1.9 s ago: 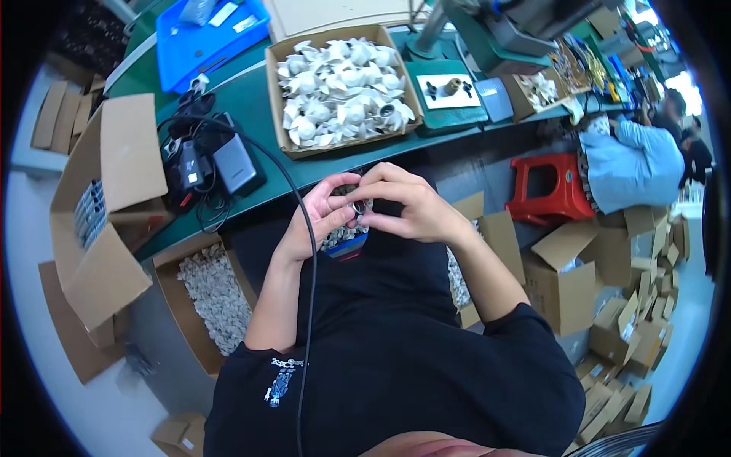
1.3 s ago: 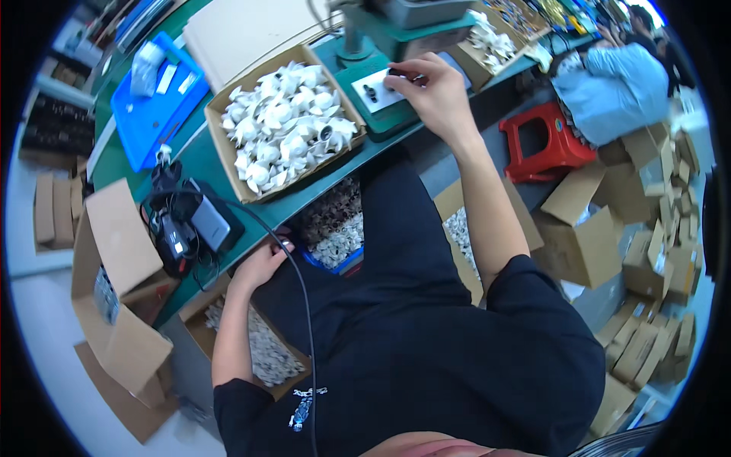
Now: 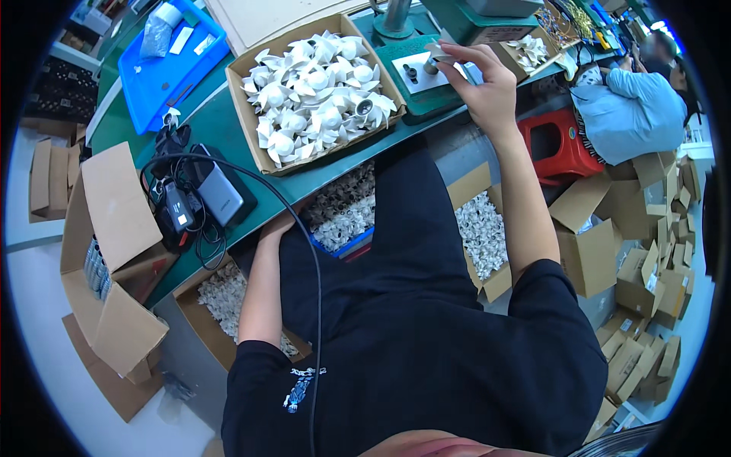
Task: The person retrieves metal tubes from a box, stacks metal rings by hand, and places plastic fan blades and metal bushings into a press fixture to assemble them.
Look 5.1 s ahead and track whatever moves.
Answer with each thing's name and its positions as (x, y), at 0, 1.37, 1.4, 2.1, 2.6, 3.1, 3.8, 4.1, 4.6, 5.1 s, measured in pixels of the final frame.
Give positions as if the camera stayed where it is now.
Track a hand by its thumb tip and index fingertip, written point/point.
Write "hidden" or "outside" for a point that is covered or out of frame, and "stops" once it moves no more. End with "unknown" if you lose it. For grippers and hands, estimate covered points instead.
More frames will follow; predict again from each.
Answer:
metal bushing: hidden hidden hidden hidden (361, 214) (445, 62) (434, 59) (434, 59) (434, 59) hidden
left hand: (308, 190)/(307, 198) (312, 192)/(308, 188) (311, 193)/(307, 189) (318, 196)/(322, 199) (369, 223)/(379, 200) (267, 216)/(261, 209) (234, 221)/(228, 216) stops
right hand: (443, 65)/(444, 49) (455, 37)/(454, 37) (452, 42)/(450, 39) (342, 133)/(335, 91) (371, 233)/(360, 218) (444, 76)/(452, 64) (495, 26)/(496, 18) (486, 22)/(492, 15) (470, 37)/(455, 37) (454, 43)/(441, 43)

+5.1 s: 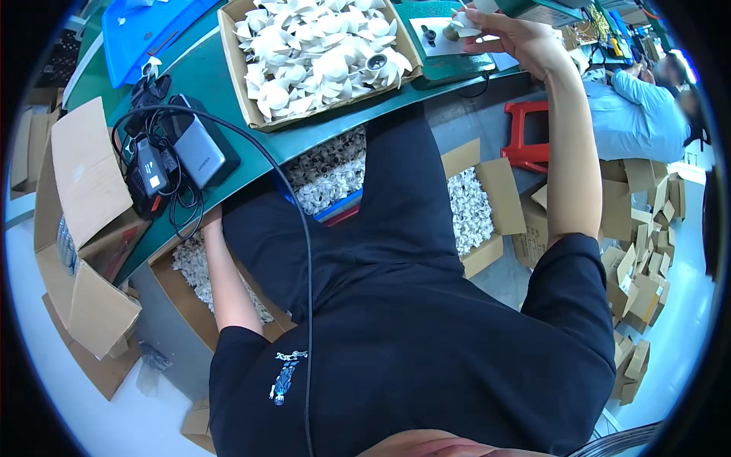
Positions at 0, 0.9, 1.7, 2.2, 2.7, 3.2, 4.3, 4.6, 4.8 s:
left hand: (212, 187)/(205, 181) (215, 198)/(214, 196) (50, 246)/(50, 239) (70, 240)/(73, 253) (78, 250)/(73, 237) (83, 271)/(78, 258) (82, 257)/(84, 266) (83, 255)/(85, 253) (86, 251)/(82, 245)
right hand: (479, 17)/(462, 14) (474, 32)/(470, 6) (381, 87)/(374, 73) (384, 175)/(381, 172) (378, 142)/(378, 138) (374, 137)/(372, 131) (374, 136)/(373, 126) stops

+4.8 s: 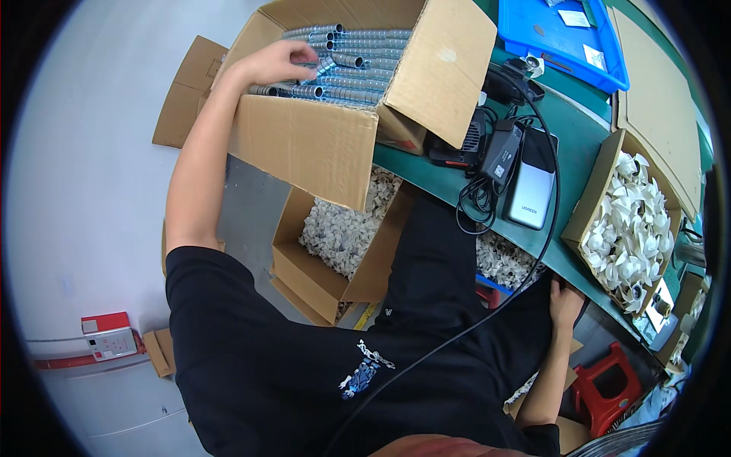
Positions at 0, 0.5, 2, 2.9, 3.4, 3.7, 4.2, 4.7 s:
tube-shaped stack of metal bushings: (320, 69) (344, 58) (513, 239) (519, 312) (481, 288) (435, 317) (458, 290) (463, 276)
metal bushing: hidden hidden hidden hidden (640, 293) (659, 290) stops
left hand: (317, 73)/(315, 63) (348, 72)/(346, 54) (560, 186)/(547, 260) (540, 308)/(521, 313) (500, 271)/(485, 289) (455, 308)/(441, 318) (486, 283)/(476, 297) (496, 265)/(489, 283)
right hand: (558, 277)/(567, 270) (555, 276)/(565, 268) (540, 293)/(540, 287) (557, 351)/(578, 333) (640, 312)/(652, 301) (662, 297)/(667, 297) (685, 326)/(691, 318) (688, 330)/(689, 317)

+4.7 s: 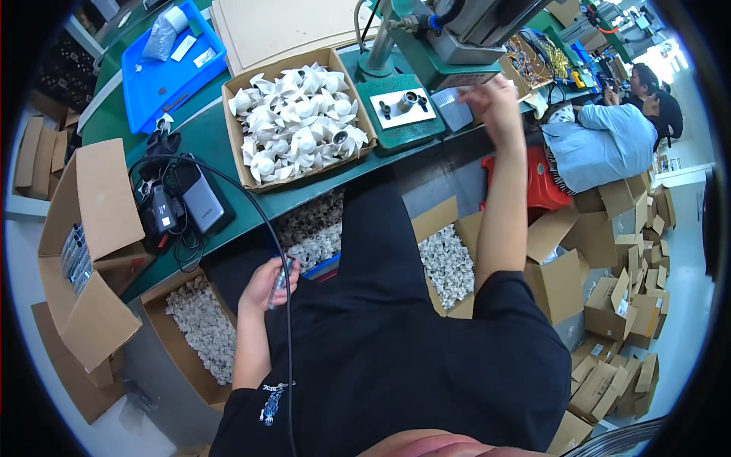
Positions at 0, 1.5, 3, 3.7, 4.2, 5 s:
tube-shaped stack of metal bushings: (279, 284) (294, 260) (325, 278) (330, 250) (327, 272) (331, 259)
white plastic fan blade: (466, 96) (428, 94) hidden hidden hidden hidden
metal bushing: hidden hidden (423, 100) (381, 192) (423, 94) (411, 98)
left hand: (286, 252)/(297, 267) (303, 228)/(309, 239) (339, 251)/(354, 258) (356, 258)/(357, 253) (344, 246)/(333, 265) (347, 239)/(340, 255)
right hand: (476, 75)/(466, 69) (422, 104)/(432, 80) (409, 101)/(420, 90) (386, 198)/(380, 181) (418, 93)/(423, 89) (489, 85)/(493, 75)

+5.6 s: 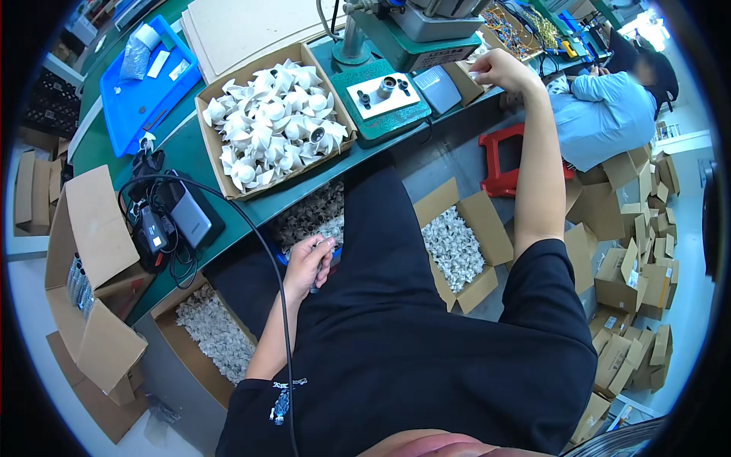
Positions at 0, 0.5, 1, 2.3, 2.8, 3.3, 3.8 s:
white plastic fan blade: (474, 74) (442, 73) (401, 79) (362, 128) hidden hidden hidden
metal bushing: hidden hidden hidden hidden hidden (333, 225) (394, 83)
left hand: (330, 240)/(327, 257) (328, 239)/(324, 256) (326, 236)/(323, 253) (329, 234)/(327, 255) (321, 234)/(325, 254) (322, 231)/(336, 253) (312, 232)/(324, 252)
right hand: (477, 79)/(474, 70) (451, 60)/(444, 55) (409, 73)/(407, 82) (358, 125)/(371, 93) (343, 215)/(338, 200) (345, 225)/(335, 207) (392, 87)/(400, 73)

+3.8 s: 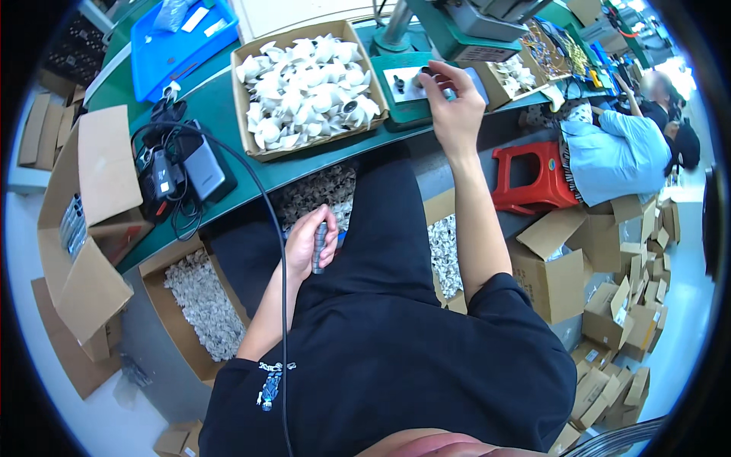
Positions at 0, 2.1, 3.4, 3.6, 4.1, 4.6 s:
tube-shaped stack of metal bushings: (320, 246) (313, 247) (320, 249) (323, 244) (331, 231) (337, 222)
white plastic fan blade: hidden (436, 72) (432, 116) hidden hidden hidden
left hand: (321, 207)/(330, 230) (317, 212)/(324, 227) (316, 224)/(337, 230) (318, 223)/(341, 234) (336, 211)/(361, 227) (335, 190)/(363, 207)
right hand: (424, 78)/(433, 66) (433, 64)/(435, 74) (418, 106)/(444, 82) (371, 87)/(383, 51) (360, 200)/(347, 183) (352, 204)/(341, 187)

